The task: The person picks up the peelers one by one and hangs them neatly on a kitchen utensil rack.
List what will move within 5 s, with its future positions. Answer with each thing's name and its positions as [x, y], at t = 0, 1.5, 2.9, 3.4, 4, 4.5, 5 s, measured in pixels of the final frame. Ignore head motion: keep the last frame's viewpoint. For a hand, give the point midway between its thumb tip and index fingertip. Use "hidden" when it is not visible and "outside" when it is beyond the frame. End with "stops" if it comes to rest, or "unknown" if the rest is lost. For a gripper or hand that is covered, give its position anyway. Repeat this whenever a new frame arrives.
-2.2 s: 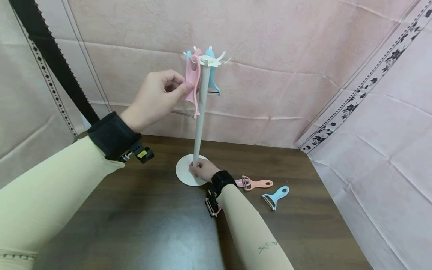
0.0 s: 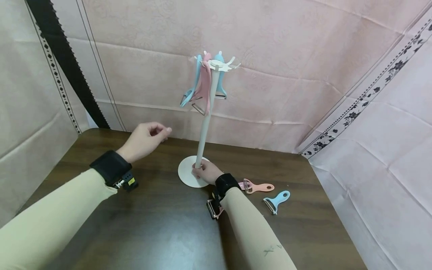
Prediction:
orange peeler: [258, 187] [258, 187] [258, 185] [261, 183] [263, 157] [259, 139] [242, 97]
left hand: [168, 132] [199, 170] stops
right hand: [191, 169] [262, 180] [268, 189] [273, 182] [274, 153] [265, 121] [249, 74]

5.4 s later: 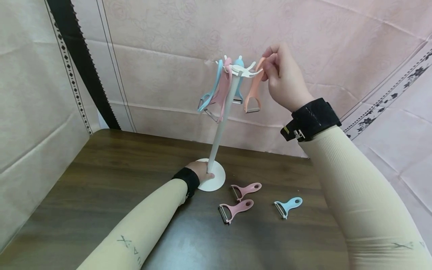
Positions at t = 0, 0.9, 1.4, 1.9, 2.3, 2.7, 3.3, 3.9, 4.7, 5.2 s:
orange peeler: [254, 88] [253, 87] [255, 86] [246, 87] stops
pink peeler: [246, 190] [246, 190] [246, 190] [246, 190] [246, 190] [246, 190] [246, 190] [245, 190] [248, 189] [248, 180]
right hand: [264, 59] [255, 58] [254, 59] [252, 65] [259, 87] [258, 141] [252, 182] [250, 189] [252, 192] [254, 187]

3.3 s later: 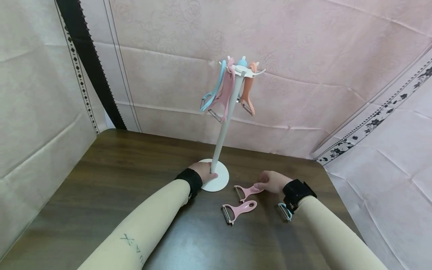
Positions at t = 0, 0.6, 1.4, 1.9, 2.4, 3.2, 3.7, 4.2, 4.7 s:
pink peeler: [248, 191] [248, 191] [251, 190] [252, 181] [267, 155] [280, 135] [276, 120] [269, 110] [259, 97]
right hand: [256, 183] [254, 190] [256, 193] [258, 188] [274, 157] [287, 128] [284, 110] [277, 97] [268, 82]

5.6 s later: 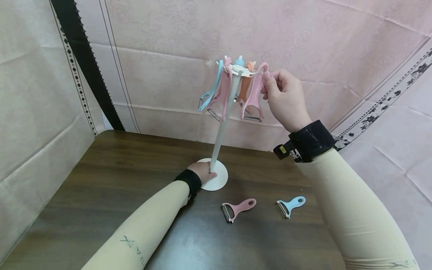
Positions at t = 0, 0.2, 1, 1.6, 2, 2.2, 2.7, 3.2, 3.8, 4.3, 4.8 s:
light blue peeler: [291, 205] [291, 205] [291, 205] [291, 205] [291, 205] [291, 205] [291, 205] [291, 205] [285, 207] [281, 204] [282, 202]
right hand: [262, 80] [262, 81] [259, 81] [253, 83] [256, 91] [258, 106] [268, 153] [288, 191] [289, 207] [287, 206] [283, 205]

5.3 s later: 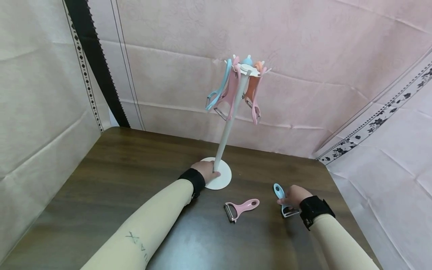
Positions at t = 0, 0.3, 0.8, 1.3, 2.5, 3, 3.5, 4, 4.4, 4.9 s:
light blue peeler: [283, 200] [281, 197] [277, 153] [280, 127] [251, 99] [247, 97] [245, 97] [243, 100] stops
right hand: [281, 205] [280, 200] [275, 158] [277, 131] [250, 103] [246, 101] [245, 102] [246, 105] [242, 109] [246, 107]

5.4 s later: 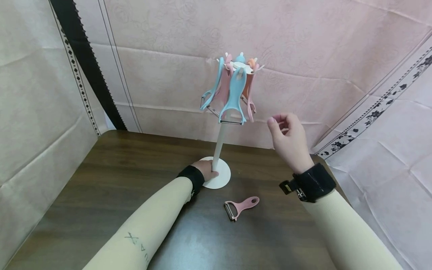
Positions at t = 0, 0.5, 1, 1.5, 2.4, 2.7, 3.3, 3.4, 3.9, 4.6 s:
pink peeler: [242, 206] [242, 206] [242, 206] [241, 206] [246, 204] [246, 202] [244, 197] [243, 196] [245, 188] [258, 166]
right hand: [269, 120] [259, 164] [254, 195] [250, 204] [250, 204] [249, 195] [246, 188] [246, 187] [246, 184] [261, 163]

